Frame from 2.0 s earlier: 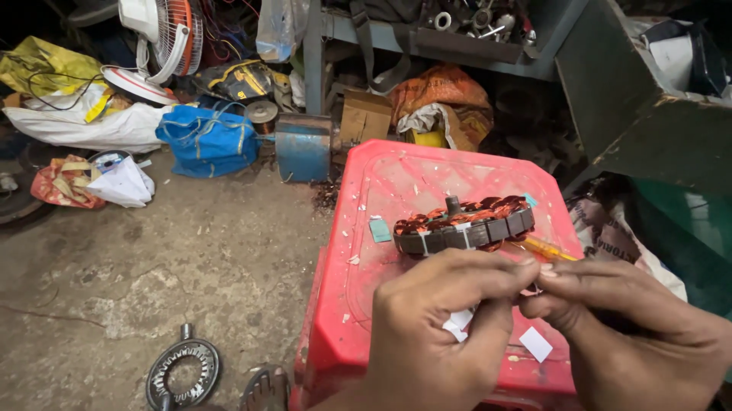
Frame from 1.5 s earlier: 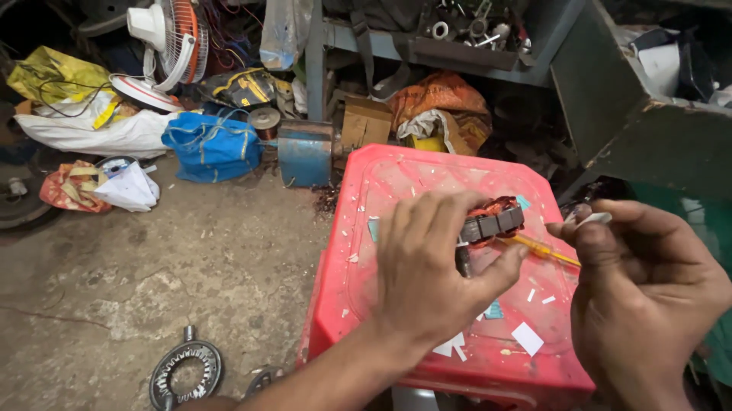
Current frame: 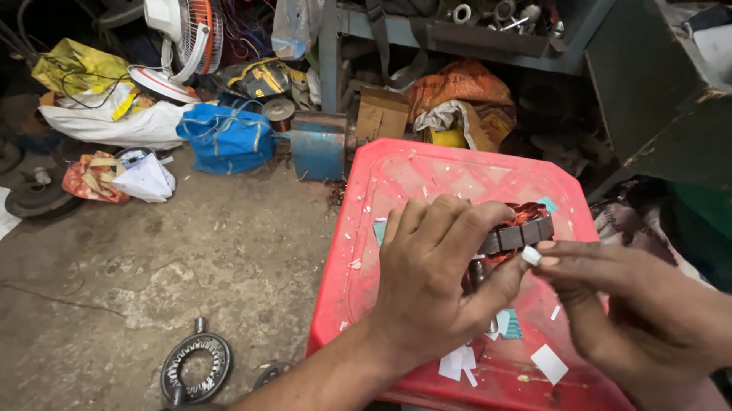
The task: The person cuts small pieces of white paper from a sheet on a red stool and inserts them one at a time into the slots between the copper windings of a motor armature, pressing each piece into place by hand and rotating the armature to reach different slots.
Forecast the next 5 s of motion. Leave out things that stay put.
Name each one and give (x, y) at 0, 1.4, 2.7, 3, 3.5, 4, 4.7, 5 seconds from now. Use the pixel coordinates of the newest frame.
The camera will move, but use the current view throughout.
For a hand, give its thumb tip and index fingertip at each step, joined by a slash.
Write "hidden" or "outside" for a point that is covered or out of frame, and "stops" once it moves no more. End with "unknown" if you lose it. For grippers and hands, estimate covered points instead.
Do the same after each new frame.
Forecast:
motor armature with copper windings: (492, 236) (498, 232) (484, 238) (474, 246) (456, 247) (466, 243) (479, 229) (479, 229)
small white paper piece: (531, 256) (528, 247) (508, 236) hidden hidden hidden hidden hidden
small white paper piece: hidden hidden hidden hidden hidden (518, 393) (582, 344) (579, 334)
left hand: (518, 266)/(498, 216) (515, 273)/(499, 213) (494, 272)/(493, 217) (489, 274)/(491, 231) (488, 271)/(464, 227) (493, 297)/(471, 215) (560, 345)/(574, 312) (557, 342)/(568, 319)
right hand: (560, 264)/(559, 254) (547, 273)/(572, 211) (521, 264)/(549, 224) (617, 312)/(647, 272) outside/(492, 376) outside/(527, 398) (607, 347)/(616, 324) (596, 346)/(599, 326)

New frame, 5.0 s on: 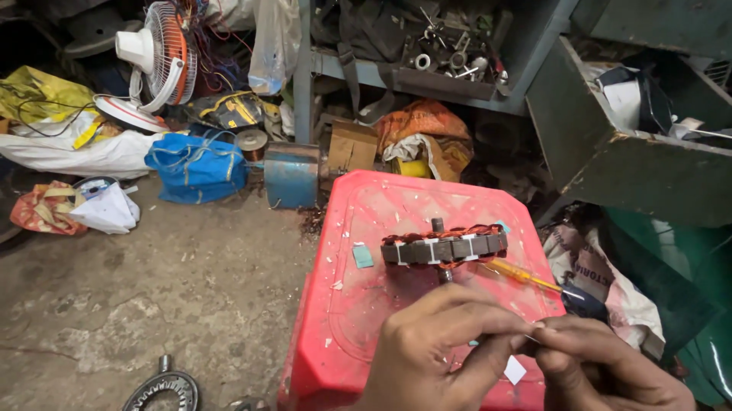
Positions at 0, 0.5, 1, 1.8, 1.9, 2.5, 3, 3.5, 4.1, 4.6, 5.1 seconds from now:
motor armature with copper windings: (444, 248) (444, 248) (444, 248) (444, 248) (444, 248) (454, 263) (453, 259) (448, 258) (442, 258) (437, 259) (431, 262)
small white paper piece: (532, 337) (546, 337) (518, 327) (532, 328) (527, 324) (500, 302) (478, 284) (477, 284) (480, 275) stops
left hand: (514, 341)/(521, 321) (522, 352)/(532, 342) (502, 339)/(495, 321) (524, 328)/(537, 289) (504, 291)/(512, 235) (480, 293)/(476, 237) (472, 284)/(473, 229) (461, 276)/(466, 238) (457, 277)/(461, 239) (457, 277)/(457, 240) (463, 287)/(459, 240)
right hand: (548, 348)/(548, 331) (549, 342)/(556, 332) (518, 336)/(535, 321) (559, 328)/(564, 325) (576, 306)/(575, 307) (502, 303)/(499, 277) (485, 299)/(489, 275) (488, 294)/(491, 270) (482, 286)/(487, 270) (477, 282)/(482, 270) (489, 289)/(491, 275)

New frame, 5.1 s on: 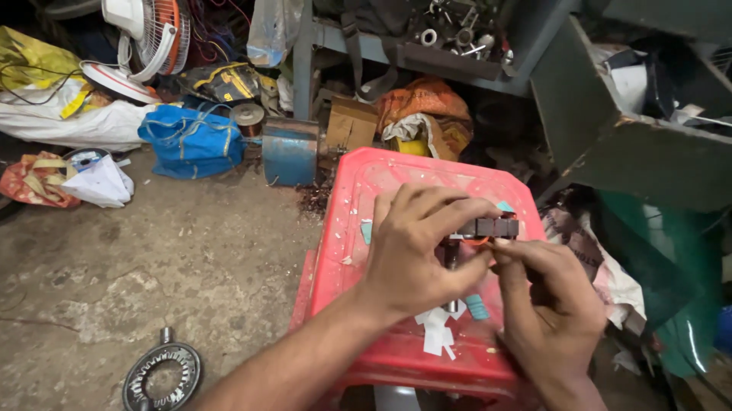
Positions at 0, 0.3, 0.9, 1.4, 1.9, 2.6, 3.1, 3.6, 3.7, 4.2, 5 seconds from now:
motor armature with copper windings: (467, 229) (462, 229) (477, 230) (480, 229) (479, 228) (477, 230) (481, 231) (482, 231) stops
yellow-handled screwdriver: (536, 256) (536, 256) (536, 256) (525, 251) (601, 259) (600, 257) (601, 292) (603, 269) (609, 303) (616, 284) (536, 256)
small white paper piece: (499, 242) (501, 256) (505, 284) (509, 309) stops
left hand: (490, 256)/(490, 210) (501, 245)/(475, 212) (509, 255)/(483, 210) (473, 244)/(493, 209) (476, 242)/(491, 207) (479, 241)/(488, 211) (469, 244)/(492, 209) (471, 243)/(495, 208) (470, 243)/(494, 209) (499, 252)/(502, 210) (505, 252)/(489, 212)
right hand: (511, 259)/(513, 246) (566, 249)/(575, 237) (579, 251)/(576, 232) (536, 267)/(543, 228) (593, 251)/(619, 246) (580, 251)/(607, 251) (558, 273)/(600, 274) (562, 248)/(592, 250) (572, 260)/(574, 253) (569, 260)/(612, 257) (525, 315)/(525, 306)

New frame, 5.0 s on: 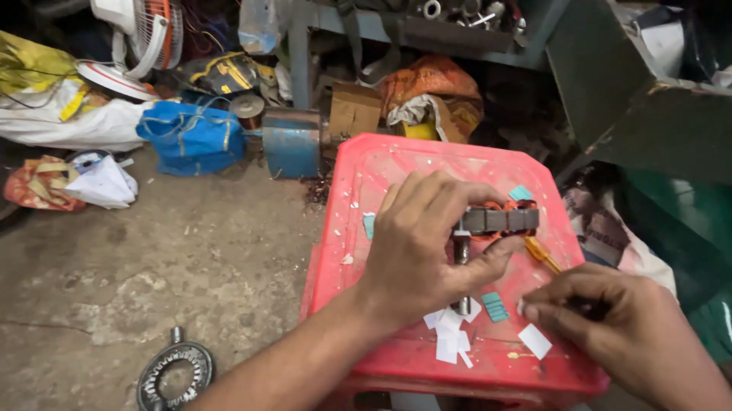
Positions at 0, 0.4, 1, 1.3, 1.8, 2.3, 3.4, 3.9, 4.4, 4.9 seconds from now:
motor armature with copper windings: (477, 220) (472, 224) (468, 222) (470, 222) (461, 222) (470, 226) (471, 225) (467, 231) (453, 225) (451, 217)
small white paper piece: (523, 306) (541, 242) (510, 247) (502, 241) (499, 240) (506, 236) (496, 241) (486, 235) hidden hidden
small white paper piece: hidden hidden hidden hidden hidden hidden hidden hidden (457, 346) (528, 309)
left hand: (507, 249)/(486, 204) (506, 250)/(482, 204) (496, 251)/(479, 200) (481, 255)/(480, 200) (472, 247)/(474, 211) (477, 252)/(484, 216) (486, 241)/(479, 193) (472, 252)/(471, 207) (454, 262)/(450, 206) (506, 299)/(505, 263)
right hand: (534, 315)/(534, 304) (554, 252)/(568, 233) (526, 264)/(531, 246) (505, 259)/(516, 231) (508, 280)/(512, 242) (508, 264)/(513, 235) (497, 256)/(522, 212) (492, 251)/(526, 216) (480, 403)/(472, 354) (535, 326)/(537, 305)

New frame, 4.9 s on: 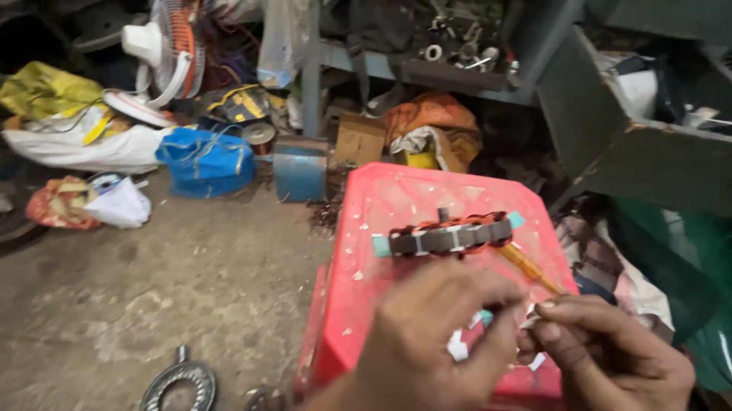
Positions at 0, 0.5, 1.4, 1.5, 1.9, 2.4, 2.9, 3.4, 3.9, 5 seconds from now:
motor armature with copper windings: (451, 236) (451, 236) (451, 236) (451, 236) (451, 236) (474, 239) (474, 233) stops
small white paper piece: (531, 321) (542, 327) (541, 301) (527, 294) (543, 306) (583, 205) (523, 246) (517, 248) (502, 245) (496, 242)
left hand: (507, 304)/(505, 272) (524, 331)/(528, 315) (524, 302)/(522, 290) (516, 300)/(516, 291) (518, 325)/(527, 306) (512, 252)/(492, 216) (501, 243)/(478, 217) (504, 249)/(482, 209) (496, 250)/(479, 207) (476, 255)/(478, 217)
right hand: (537, 336)/(540, 317) (550, 352)/(556, 332) (539, 316)/(557, 298) (535, 318)/(545, 296) (540, 322)/(553, 306) (598, 211)/(602, 198) (543, 247)/(549, 237) (535, 246)/(539, 241) (524, 254)/(527, 244) (502, 263)/(509, 241)

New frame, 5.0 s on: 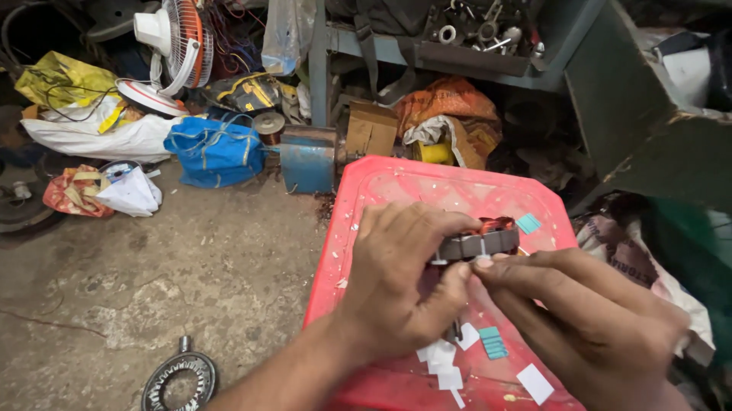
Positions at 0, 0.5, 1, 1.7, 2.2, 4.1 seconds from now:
motor armature with copper windings: (463, 245) (464, 254) (466, 259) (463, 258) (469, 258) (508, 226)
left hand: (459, 274)/(461, 230) (473, 278)/(458, 230) (473, 282)/(458, 231) (474, 286)/(459, 233) (478, 286)/(455, 243) unknown
right hand: (491, 284)/(499, 259) (495, 273)/(514, 233) (494, 278)/(512, 235) (564, 264)/(579, 225) (583, 272)/(590, 254) unknown

